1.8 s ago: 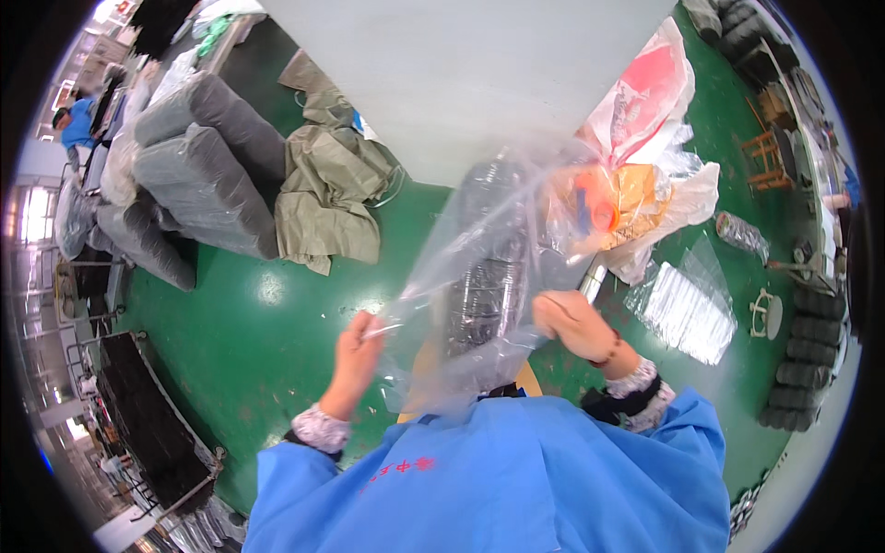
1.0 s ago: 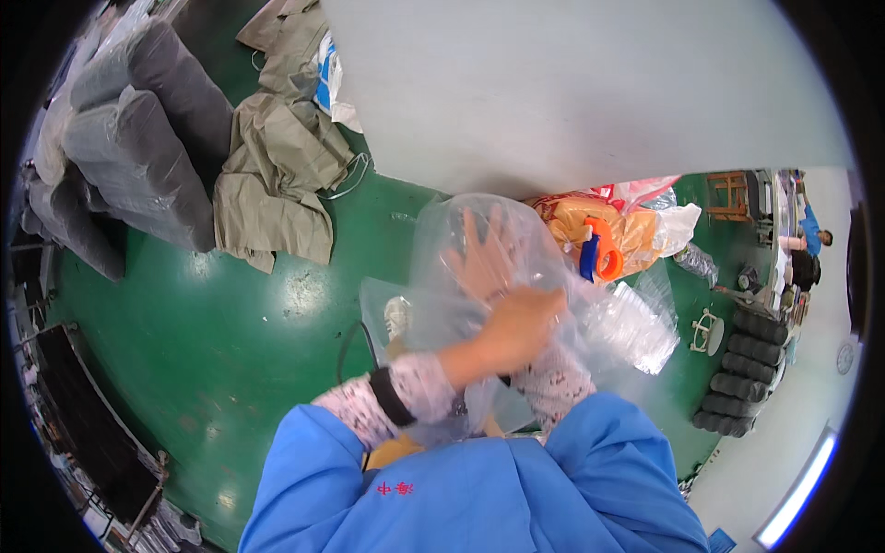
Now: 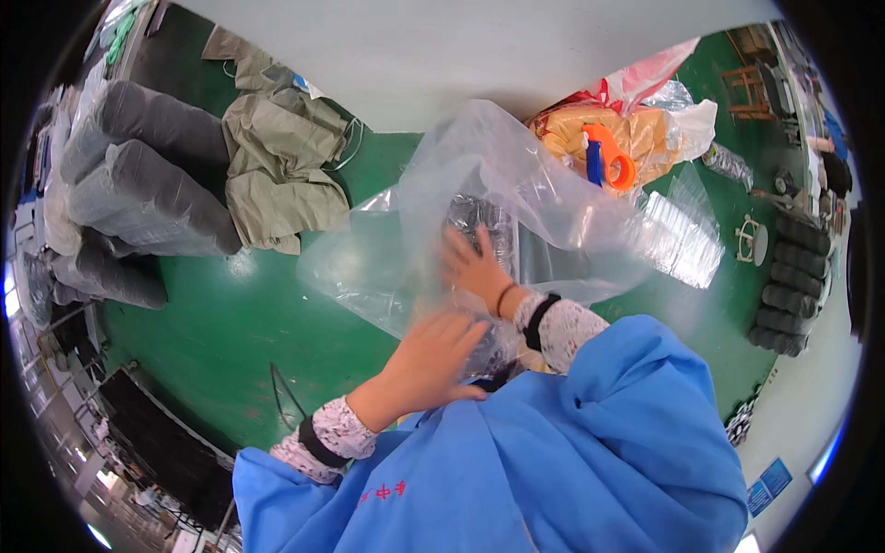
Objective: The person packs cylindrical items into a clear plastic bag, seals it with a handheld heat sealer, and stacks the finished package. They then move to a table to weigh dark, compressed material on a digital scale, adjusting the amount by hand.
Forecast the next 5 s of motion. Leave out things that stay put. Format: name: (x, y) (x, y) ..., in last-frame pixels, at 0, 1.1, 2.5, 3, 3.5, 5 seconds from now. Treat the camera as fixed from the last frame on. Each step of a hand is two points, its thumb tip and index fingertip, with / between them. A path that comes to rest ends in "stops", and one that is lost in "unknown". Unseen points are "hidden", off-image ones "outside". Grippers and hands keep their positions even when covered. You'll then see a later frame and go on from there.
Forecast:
large clear plastic bag of dark cylindrical items: (470, 235) (481, 255) (492, 242) (562, 224) stops
orange and blue tape dispenser: (607, 159) (607, 159) (608, 160) (643, 265) (591, 296) (603, 161)
left hand: (479, 373)/(488, 327) (358, 321)/(317, 323) (478, 298)/(483, 292) (599, 297)/(624, 281) (545, 268)/(546, 265) (545, 236)/(559, 226)
right hand: (452, 294)/(442, 268) (563, 302)/(589, 285) (593, 179)/(602, 179) (646, 280)/(649, 273) (592, 328)/(610, 307) (545, 258)/(543, 240)

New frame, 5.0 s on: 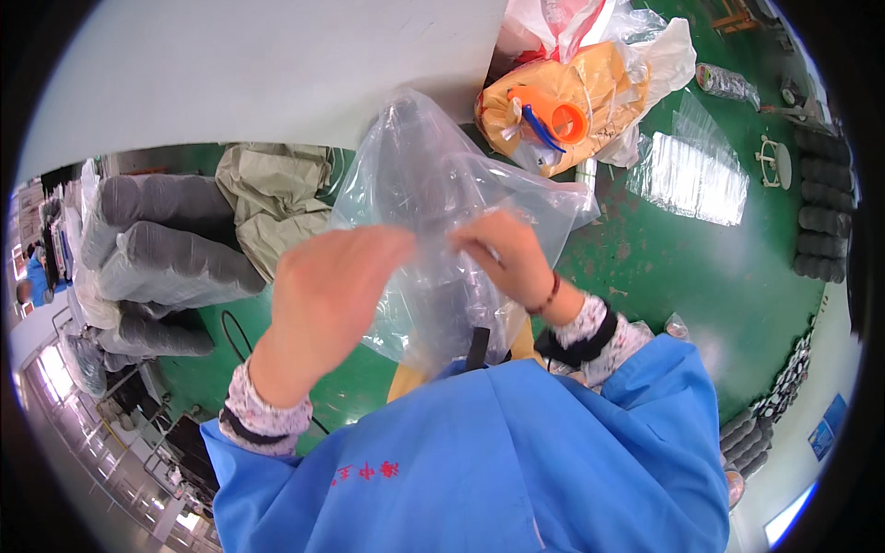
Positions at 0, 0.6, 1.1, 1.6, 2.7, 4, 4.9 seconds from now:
large clear plastic bag of dark cylindrical items: (440, 221) (433, 238) (421, 238) (398, 260) (441, 247) (436, 243) (429, 247)
left hand: (394, 255)/(403, 241) (434, 232)/(430, 210) (437, 348)/(443, 325) (413, 249)/(404, 237) (421, 242)/(406, 218) (476, 348)/(479, 317) (425, 296)/(424, 288)
right hand: (462, 257)/(451, 240) (451, 284)/(450, 289) (444, 311)/(448, 310) (407, 323)/(409, 318) (462, 311)/(472, 319) (471, 292)/(472, 289) (461, 295)/(462, 294)

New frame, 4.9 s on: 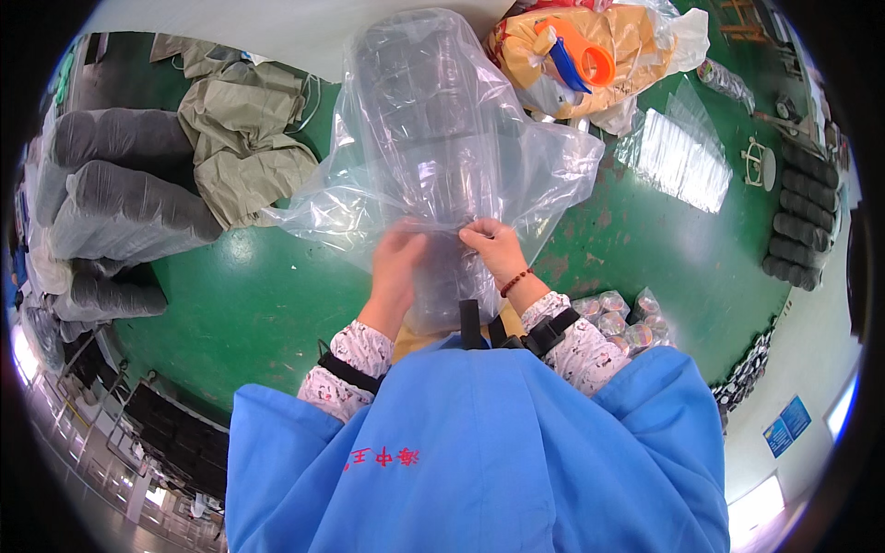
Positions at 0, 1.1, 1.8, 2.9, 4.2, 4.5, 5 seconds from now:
large clear plastic bag of dark cylindrical items: (431, 173) (434, 175) (446, 159) (416, 196) (431, 188) (426, 186) (455, 173)
left hand: (422, 231)/(420, 222) (426, 253)/(423, 251) (434, 269)/(437, 239) (307, 309)/(295, 289) (268, 280)/(257, 262) (236, 287)/(234, 290) (227, 286)/(227, 288)
right hand: (461, 233)/(462, 234) (467, 242)/(474, 242) (540, 218)/(544, 219) (393, 295)/(375, 250) (387, 302)/(357, 280) (581, 178)/(582, 166) (600, 158)/(598, 126)

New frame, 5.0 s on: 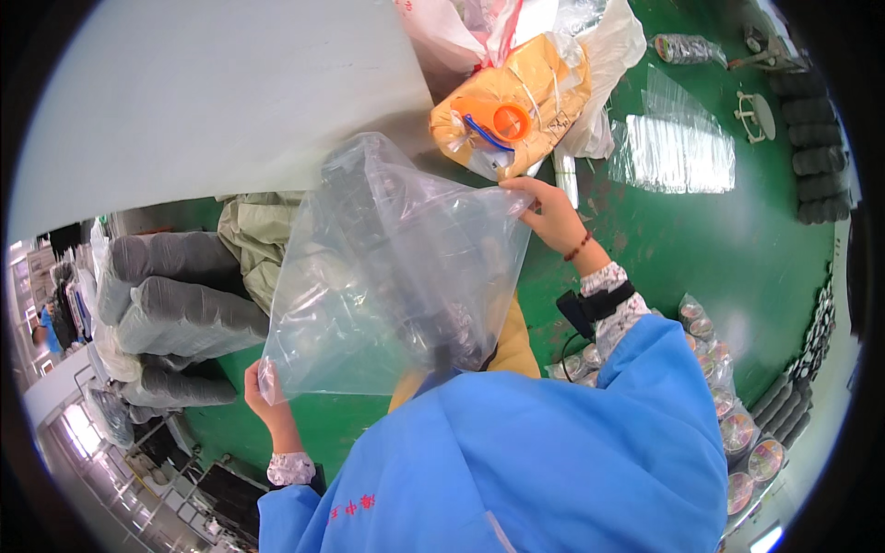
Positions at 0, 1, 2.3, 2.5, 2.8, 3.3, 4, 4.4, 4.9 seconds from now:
large clear plastic bag of dark cylindrical items: (394, 270) (349, 298) (386, 266) (393, 257) (397, 248) (398, 246) (392, 274) (409, 292) (410, 263)
left hand: (270, 366)/(270, 368) (259, 355)/(258, 368) (433, 295)/(422, 263) (440, 290)/(424, 252) (449, 287)/(433, 245) (406, 180)/(388, 150) (430, 277)/(446, 259) (453, 257)/(464, 258) (364, 312)/(375, 311)
right hand: (516, 213)/(504, 187) (523, 219)/(514, 203) (510, 225)/(532, 235) (509, 231)/(532, 235) (525, 223)/(541, 226) (496, 258)/(494, 253) (466, 278)/(465, 267) (494, 377)/(503, 372) (452, 357)/(464, 322)

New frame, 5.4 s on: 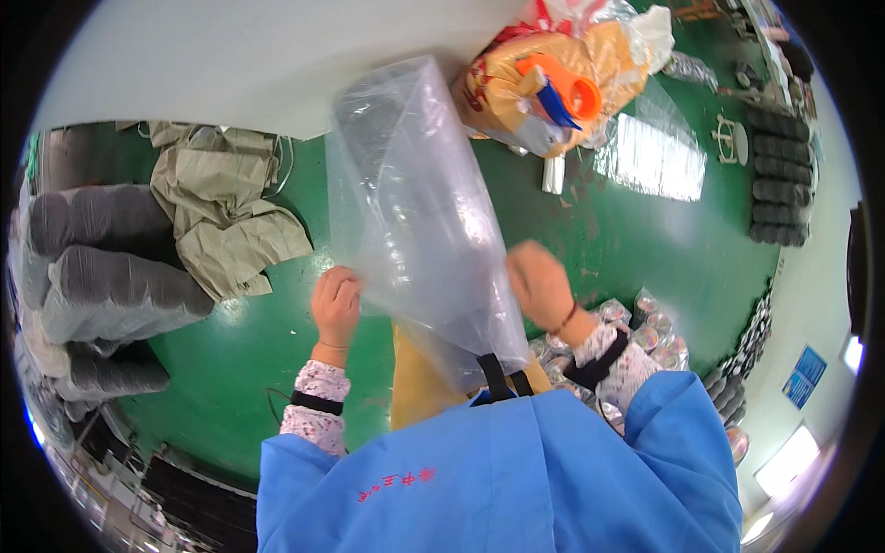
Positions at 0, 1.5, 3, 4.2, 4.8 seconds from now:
large clear plastic bag of dark cylindrical items: (422, 221) (393, 248) (401, 234) (405, 249) (413, 222)
left hand: (357, 286)/(358, 284) (386, 447)/(380, 456) (554, 262)/(545, 269) (453, 423)/(455, 405) (496, 307)/(495, 269)
right hand: (505, 279)/(507, 264) (444, 201)/(427, 183) (455, 328)/(425, 337) (472, 223)/(466, 233) (550, 106)/(567, 100)

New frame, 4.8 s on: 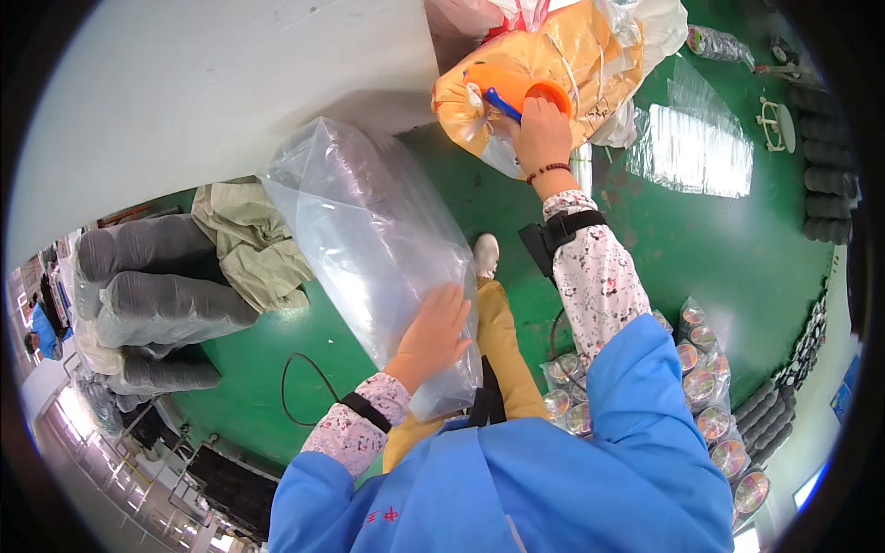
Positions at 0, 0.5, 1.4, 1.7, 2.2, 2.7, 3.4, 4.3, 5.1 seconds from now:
large clear plastic bag of dark cylindrical items: (380, 263) (357, 263) (351, 257) (352, 260) (362, 267) (324, 259) (320, 261) (352, 286) (391, 283)
orange and blue tape dispenser: (519, 97) (415, 297) (478, 242) (453, 249) (485, 284) (366, 314) (278, 272) (293, 248) (515, 414)
left hand: (468, 342)/(466, 303) (459, 350)/(461, 321) (346, 340)/(361, 328) (404, 329)/(408, 289) (421, 293)/(409, 257) (320, 315)/(328, 295) (262, 156)/(267, 159) (301, 183)/(299, 172) (286, 133)/(284, 134)
right hand: (508, 120)/(527, 109) (445, 315)/(452, 284) (474, 261)/(499, 241) (444, 267)/(465, 258) (470, 296)/(492, 288) (369, 348)/(393, 317) (262, 289)/(294, 282) (284, 256)/(314, 260) (514, 423)/(524, 421)

